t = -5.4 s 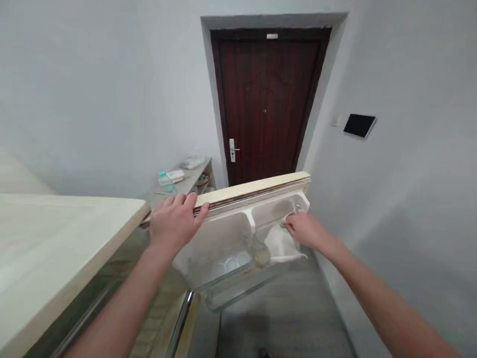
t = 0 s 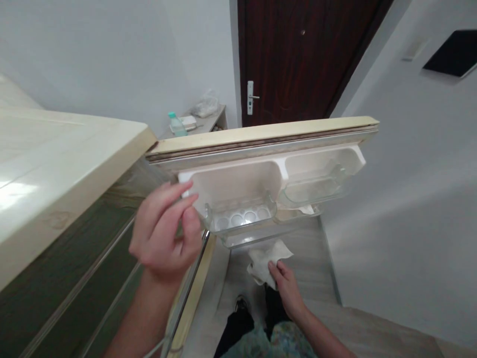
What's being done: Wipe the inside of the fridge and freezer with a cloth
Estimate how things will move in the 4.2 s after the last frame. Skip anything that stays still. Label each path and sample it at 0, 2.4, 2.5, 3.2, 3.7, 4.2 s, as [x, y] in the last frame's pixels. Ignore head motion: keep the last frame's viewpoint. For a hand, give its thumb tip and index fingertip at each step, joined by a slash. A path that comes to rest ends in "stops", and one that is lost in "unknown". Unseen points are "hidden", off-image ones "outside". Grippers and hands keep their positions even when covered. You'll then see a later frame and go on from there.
white cleaning cloth: [266, 264] [246, 257] [255, 267] [225, 212] [228, 222] [227, 212]
right hand: [269, 263]/[274, 275] [248, 248]/[249, 249] [261, 256]/[261, 254] [224, 210]/[220, 206] [231, 227]/[232, 227] [226, 218]/[223, 216]

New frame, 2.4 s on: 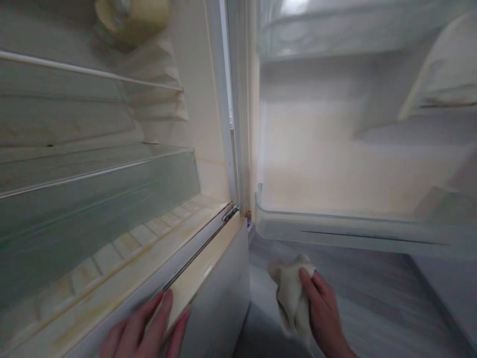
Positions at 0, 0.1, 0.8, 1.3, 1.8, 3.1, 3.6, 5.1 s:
white cleaning cloth: [294, 296] [333, 322] [275, 136] [268, 191] [278, 141] [283, 181] [303, 162] [367, 172]
white fridge door with clear shelves: [365, 114] [365, 114] [365, 114] [365, 114] [371, 109] [359, 112] [358, 109] [351, 105]
right hand: [302, 267]/[300, 280] [355, 278]/[346, 286] [278, 120]/[269, 123] [273, 202]/[273, 206] [274, 150]/[269, 153] [295, 180]/[289, 181] [313, 178]/[308, 179] [374, 173]/[366, 178]

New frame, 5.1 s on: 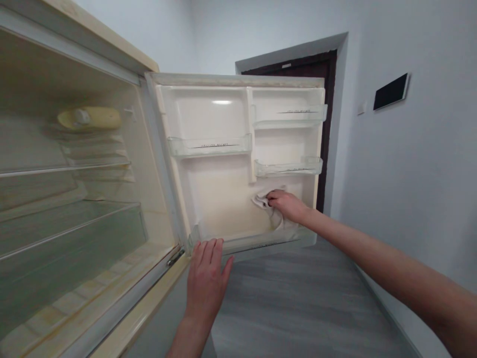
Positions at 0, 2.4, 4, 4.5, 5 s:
white cleaning cloth: [268, 206] [229, 241] [156, 122] [174, 178] [168, 147]
white fridge door with clear shelves: [250, 167] [260, 172] [255, 177] [249, 177] [253, 177]
left hand: [229, 256]/[222, 241] [219, 256]/[211, 236] [154, 96]/[165, 115] [164, 161]/[173, 174] [168, 135]/[178, 155]
right hand: [271, 206]/[269, 209] [222, 242]/[211, 247] [271, 79]/[273, 95] [224, 81]/[235, 90] [226, 80]/[238, 90]

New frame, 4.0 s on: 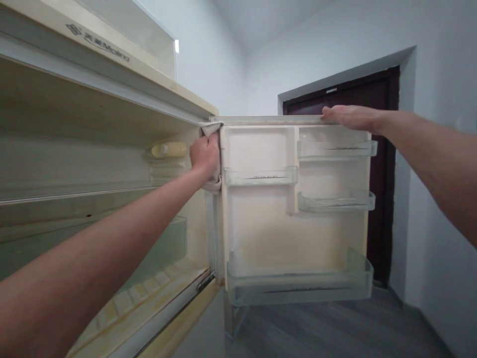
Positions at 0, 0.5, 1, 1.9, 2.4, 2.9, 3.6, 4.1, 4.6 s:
white cleaning cloth: [212, 154] [218, 204] [217, 175] [201, 298] [250, 151] [253, 116] [271, 116] [388, 86] outside
white fridge door with clear shelves: [295, 207] [288, 206] [293, 206] [300, 213] [301, 224] [300, 229] [294, 225] [286, 222] [282, 218]
left hand: [214, 134]/[220, 148] [213, 187]/[218, 198] [220, 165]/[225, 181] [188, 276]/[197, 294] [277, 292]/[262, 249] [302, 317]/[286, 313] [286, 316]/[280, 312] [290, 317]/[280, 315] [292, 320]/[281, 313]
right hand: [321, 110]/[322, 123] [271, 115]/[280, 121] [273, 114]/[283, 121] [268, 103]/[280, 107] [261, 113]/[241, 116] [217, 113]/[216, 117] [272, 105]/[281, 104] [399, 73]/[410, 82] [441, 125]/[454, 140]

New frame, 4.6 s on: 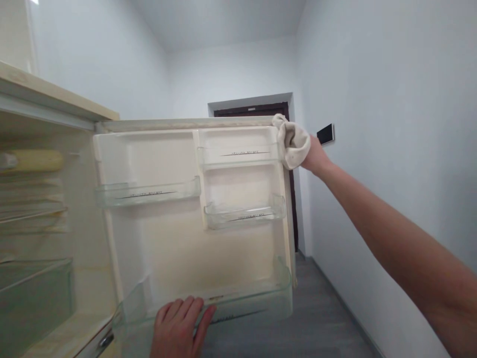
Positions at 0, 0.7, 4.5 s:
white cleaning cloth: [292, 142] [297, 260] hidden
white fridge door with clear shelves: [203, 224] [196, 216] hidden
right hand: [281, 148]/[288, 156] [288, 245]/[291, 256] unknown

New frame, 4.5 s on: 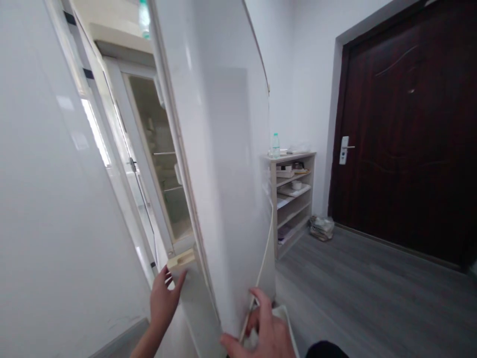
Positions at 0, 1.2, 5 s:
white cleaning cloth: [282, 326] [261, 317] [251, 311]
white fridge door with clear shelves: [224, 169] [208, 203] [208, 203]
freezer door with ribbed yellowed lining: [197, 313] [232, 280] [290, 258]
left hand: [184, 272]/[174, 269] [196, 270]/[179, 283] [249, 324]/[250, 308]
right hand: [227, 335]/[247, 291] [222, 301]/[218, 299] [249, 293]/[248, 295]

